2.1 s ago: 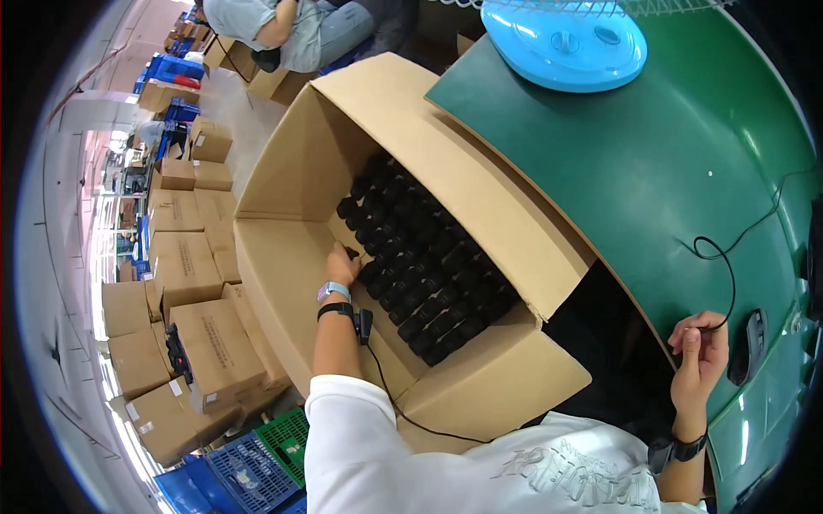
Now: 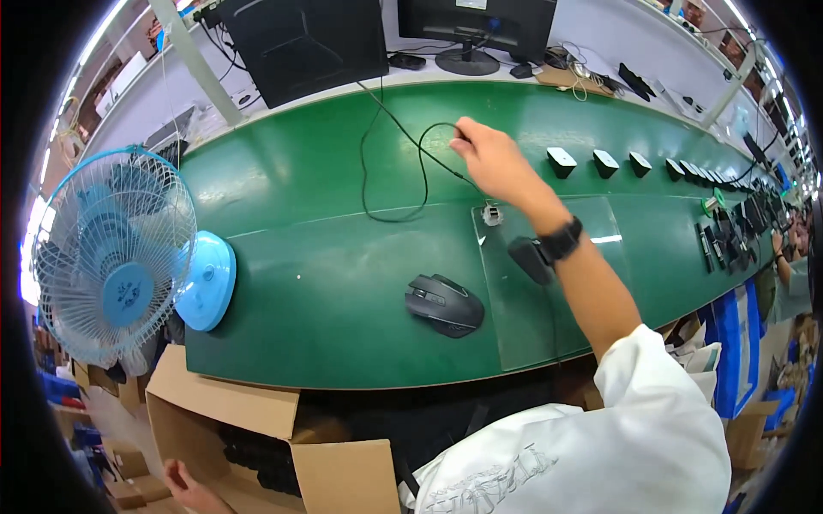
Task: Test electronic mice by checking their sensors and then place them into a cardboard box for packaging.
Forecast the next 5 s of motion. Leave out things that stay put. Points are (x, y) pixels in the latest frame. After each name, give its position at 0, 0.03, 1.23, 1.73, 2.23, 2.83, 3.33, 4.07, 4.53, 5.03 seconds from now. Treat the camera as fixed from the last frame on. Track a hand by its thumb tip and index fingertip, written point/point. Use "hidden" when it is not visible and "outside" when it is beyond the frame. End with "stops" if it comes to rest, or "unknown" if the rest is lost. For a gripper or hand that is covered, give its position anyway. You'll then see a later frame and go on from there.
black wireless mouse: (445, 305) (445, 305) (445, 305) (435, 299) (378, 330) (420, 313) (447, 309) stops
black charging cable: (399, 217) (398, 214) (368, 255) (371, 266) (369, 250) (366, 249) (376, 247) (404, 262) (465, 152) (445, 170)
black mouse charging dock: hidden hidden (361, 387) (344, 356) (362, 357) (341, 369) (364, 389) (359, 374) (182, 479) (253, 481)
black mouse charging dock: (561, 161) (561, 161) (561, 161) (561, 161) (561, 161) (561, 161) (561, 161) (561, 161) (545, 171) (527, 183)
left hand: (185, 467)/(184, 465) (186, 464)/(184, 461) (394, 394)/(372, 376) (329, 355)/(345, 324) (373, 376)/(345, 334) (359, 381)/(343, 355) (384, 380)/(367, 374) (369, 380)/(348, 365) (189, 471)/(175, 467) (257, 482)/(246, 482)
right hand: (446, 147)/(453, 147) (451, 151)/(459, 152) (370, 371)/(378, 370) (435, 313)/(432, 263) (374, 337)/(371, 291) (426, 340)/(413, 291) (371, 391)/(372, 369) (447, 291)/(441, 294) (524, 146)/(518, 135) unknown

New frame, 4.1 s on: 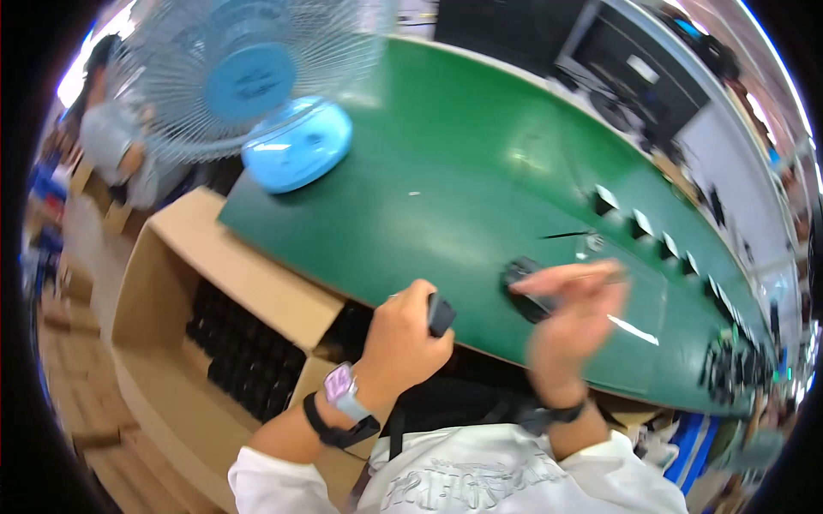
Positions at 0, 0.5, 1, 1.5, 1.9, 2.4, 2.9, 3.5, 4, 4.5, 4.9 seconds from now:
black wireless mouse: (527, 288) (527, 288) (527, 288) (527, 288) (527, 288) (527, 288) (527, 288) (534, 281) (492, 292) (501, 295) (509, 300)
black charging cable: (566, 235) (577, 182) (573, 187) (567, 196) (516, 248) (505, 246) (503, 244) (489, 242) (512, 220) (508, 226) (495, 238)
black mouse charging dock: (438, 314) (143, 332) (199, 368) hidden hidden hidden hidden hidden hidden hidden hidden
black mouse charging dock: (604, 200) (596, 209) (583, 221) (564, 240) (455, 345) (447, 359) (431, 345) (420, 293) (437, 303) (411, 304) (406, 300)
left hand: (443, 324)/(435, 300) (158, 327)/(142, 315) (203, 371)/(191, 365) (178, 314)/(177, 306) (475, 359)/(476, 314) (459, 389)/(469, 358) (448, 377)/(455, 344) (406, 283)/(432, 271) (426, 307)/(442, 284) (370, 283)/(435, 286) (356, 279)/(431, 289)
right hand: (593, 274)/(576, 276) (620, 208)/(618, 196) unknown

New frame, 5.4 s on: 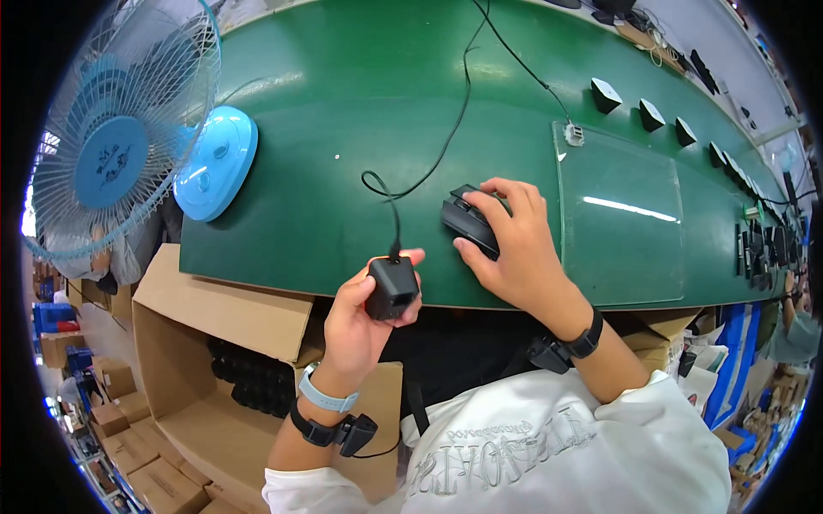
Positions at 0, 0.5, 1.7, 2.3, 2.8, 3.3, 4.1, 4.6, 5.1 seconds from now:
black wireless mouse: (477, 222) (487, 228) (487, 228) (487, 228) hidden hidden (475, 215) (444, 223) (413, 238)
black charging cable: (435, 164) (441, 159) (483, 146) (483, 146) (483, 146) (473, 137) (463, 135) (468, 147) (463, 147)
black mouse charging dock: (391, 287) (397, 304) (702, 327) hidden hidden hidden hidden hidden hidden
black mouse charging dock: (604, 95) (604, 95) (604, 95) (593, 84) (367, 266) (374, 277) (359, 258) (392, 266) (377, 265)
left hand: (372, 275)/(414, 248) (371, 291)/(387, 284) (440, 316)/(447, 308) (421, 297)/(417, 292) (408, 272)/(388, 259) (400, 291)/(386, 274) (352, 263)/(383, 228) (388, 270)/(385, 236) (392, 290)/(380, 233)
right hand: (468, 241)/(470, 195) (406, 269)/(410, 270) (702, 323)/(706, 324) (582, 94)/(593, 78) (367, 212)/(366, 192) (390, 238)/(394, 228) (447, 224)/(455, 184) (447, 217)/(442, 187) (398, 274)/(429, 191)

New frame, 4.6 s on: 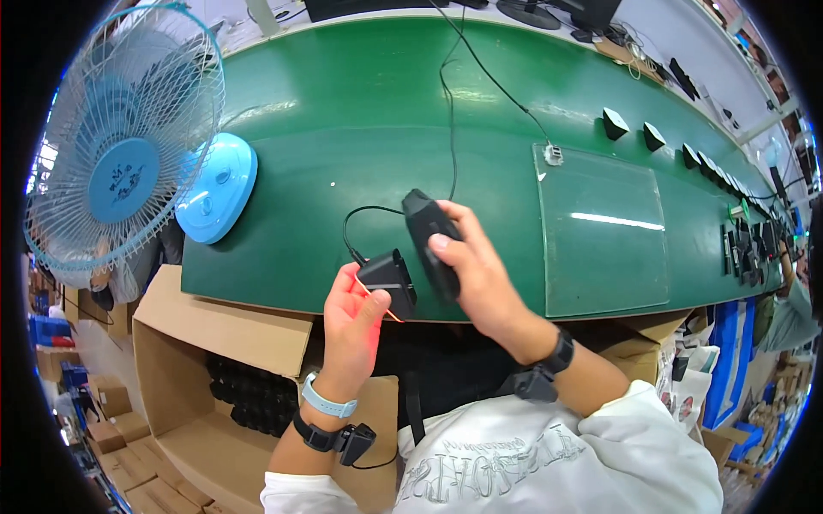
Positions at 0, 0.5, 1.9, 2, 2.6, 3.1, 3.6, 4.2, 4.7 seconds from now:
black wireless mouse: (432, 244) (404, 259) (501, 228) stops
black charging cable: (453, 173) (448, 174) (440, 182) (429, 187) (430, 173) (439, 138) (506, 129) (417, 165) (431, 164)
black mouse charging dock: (386, 284) (375, 282) (326, 362) (316, 386) (221, 416) hidden hidden hidden hidden
black mouse charging dock: (615, 123) (615, 123) (615, 123) (615, 123) (615, 123) (615, 123) (254, 380) (395, 314) (416, 296)
left hand: (382, 289)/(378, 258) (386, 306)/(374, 255) (359, 338)/(335, 329) (340, 360)/(318, 353) (227, 419)/(214, 415) (215, 404)/(206, 404) (294, 364)/(265, 322) (457, 319)/(430, 267) (451, 304)/(435, 266)
right hand: (434, 238)/(429, 211) (391, 291)/(417, 215) (363, 311)/(365, 306) (380, 283)/(376, 284) (422, 274)/(426, 274) (561, 176)/(573, 178) (506, 236)/(506, 225) (448, 286)/(442, 283) (447, 281)/(451, 263)

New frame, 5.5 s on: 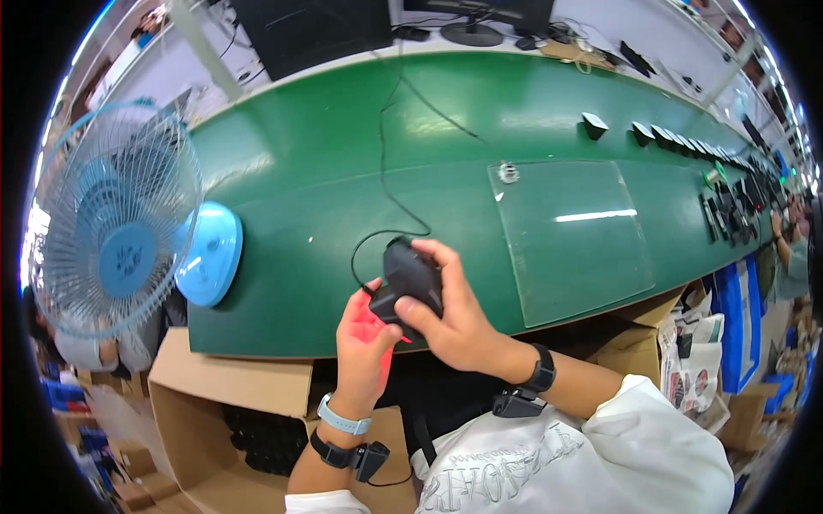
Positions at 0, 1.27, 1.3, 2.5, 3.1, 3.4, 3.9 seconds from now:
black wireless mouse: (413, 283) (461, 280) stops
black charging cable: (401, 206) (387, 185) (389, 184) (407, 197) (506, 136) (527, 127) (549, 117)
black mouse charging dock: (386, 306) (337, 331) (338, 331) (326, 373) (225, 461) (232, 459) hidden
left hand: (405, 324)/(380, 277) (390, 323)/(371, 323) (390, 323)/(371, 323) (348, 365)/(325, 354) (235, 459)/(227, 462) (246, 465)/(233, 463) (247, 461)/(239, 456)
right hand: (401, 304)/(418, 243) (374, 337)/(378, 330) (373, 338)/(378, 331) (392, 329)/(395, 327) (588, 116)/(587, 105) (604, 120)/(603, 107) (611, 123)/(612, 111)

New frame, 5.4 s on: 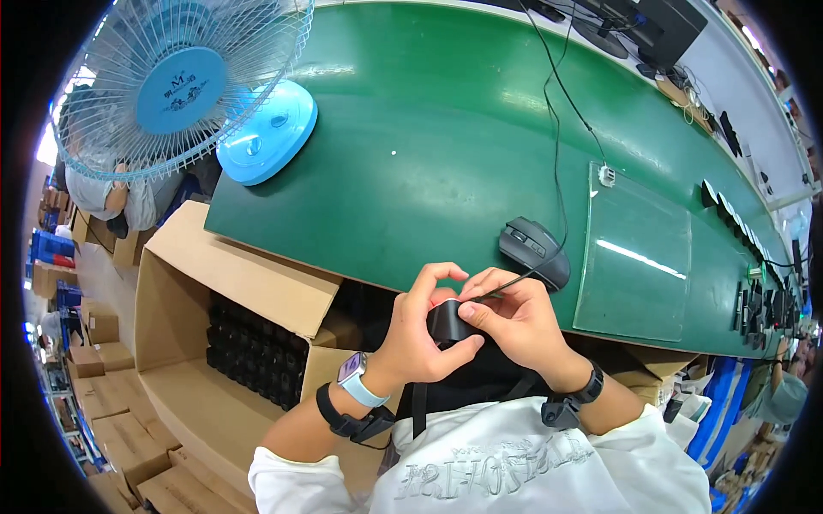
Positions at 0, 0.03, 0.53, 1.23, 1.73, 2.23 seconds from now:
black wireless mouse: (535, 252) (535, 252) (528, 256) (493, 293) (625, 258) (643, 261)
black charging cable: (559, 199) (559, 199) (551, 184) (542, 185) (529, 145) (543, 169)
black mouse charging dock: (449, 321) (447, 322) (442, 271) (434, 273) (414, 298) hidden
left hand: (478, 338)/(461, 278) (479, 337)/(460, 278) (437, 264)/(449, 241) (462, 313)/(469, 255) (391, 329)/(420, 306) (447, 349)/(449, 316)
right hand: (462, 307)/(462, 298) (461, 307)/(461, 296) (525, 248)/(528, 213) (457, 315)/(522, 258) (610, 265)/(635, 249) (600, 274)/(627, 268)

